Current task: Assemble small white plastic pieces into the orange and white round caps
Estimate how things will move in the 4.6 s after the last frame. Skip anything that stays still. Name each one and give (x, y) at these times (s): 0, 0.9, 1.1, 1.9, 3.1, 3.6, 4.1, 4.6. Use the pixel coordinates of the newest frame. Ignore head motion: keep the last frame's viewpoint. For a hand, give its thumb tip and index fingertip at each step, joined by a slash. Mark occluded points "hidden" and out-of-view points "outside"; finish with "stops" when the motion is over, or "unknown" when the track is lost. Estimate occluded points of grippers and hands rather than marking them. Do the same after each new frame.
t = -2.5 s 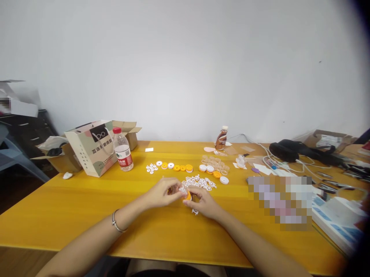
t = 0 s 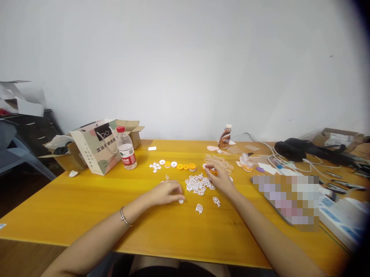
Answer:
orange round cap: (168, 164) (181, 197) (181, 201) (181, 200) (182, 200) (183, 194) (184, 186) (184, 186)
left hand: (182, 195)/(180, 193) (182, 204)/(186, 192) (181, 204)/(184, 191) (167, 173)/(167, 176) (181, 201)/(180, 200) (182, 195)/(180, 194) (162, 183)/(163, 182) (167, 183)/(166, 185)
right hand: (207, 169)/(205, 167) (205, 171)/(203, 169) (205, 171)/(203, 170) (184, 208)/(183, 196) (183, 205)/(184, 199) (182, 199)/(180, 193) (184, 190)/(184, 182) (184, 191)/(183, 182)

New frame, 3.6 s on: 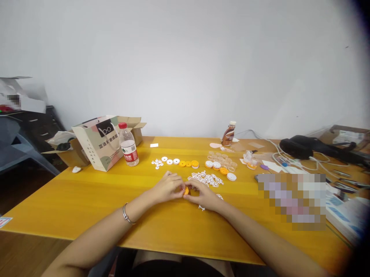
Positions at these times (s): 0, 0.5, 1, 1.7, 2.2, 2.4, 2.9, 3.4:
orange round cap: (186, 191) (188, 183) (188, 183) (188, 185) (191, 181) (190, 182) (187, 186) (186, 188)
left hand: (185, 192)/(183, 191) (164, 180)/(166, 179) (170, 180)/(168, 182) (186, 186)/(184, 186) (163, 179)/(164, 178) (164, 178)/(164, 179) (186, 182)/(185, 184) (185, 184)/(182, 184)
right hand: (185, 196)/(183, 190) (188, 187)/(187, 178) (187, 188)/(186, 179) (187, 188)/(185, 181) (190, 184)/(190, 178) (190, 185)/(189, 178) (186, 188)/(182, 181) (185, 191)/(180, 183)

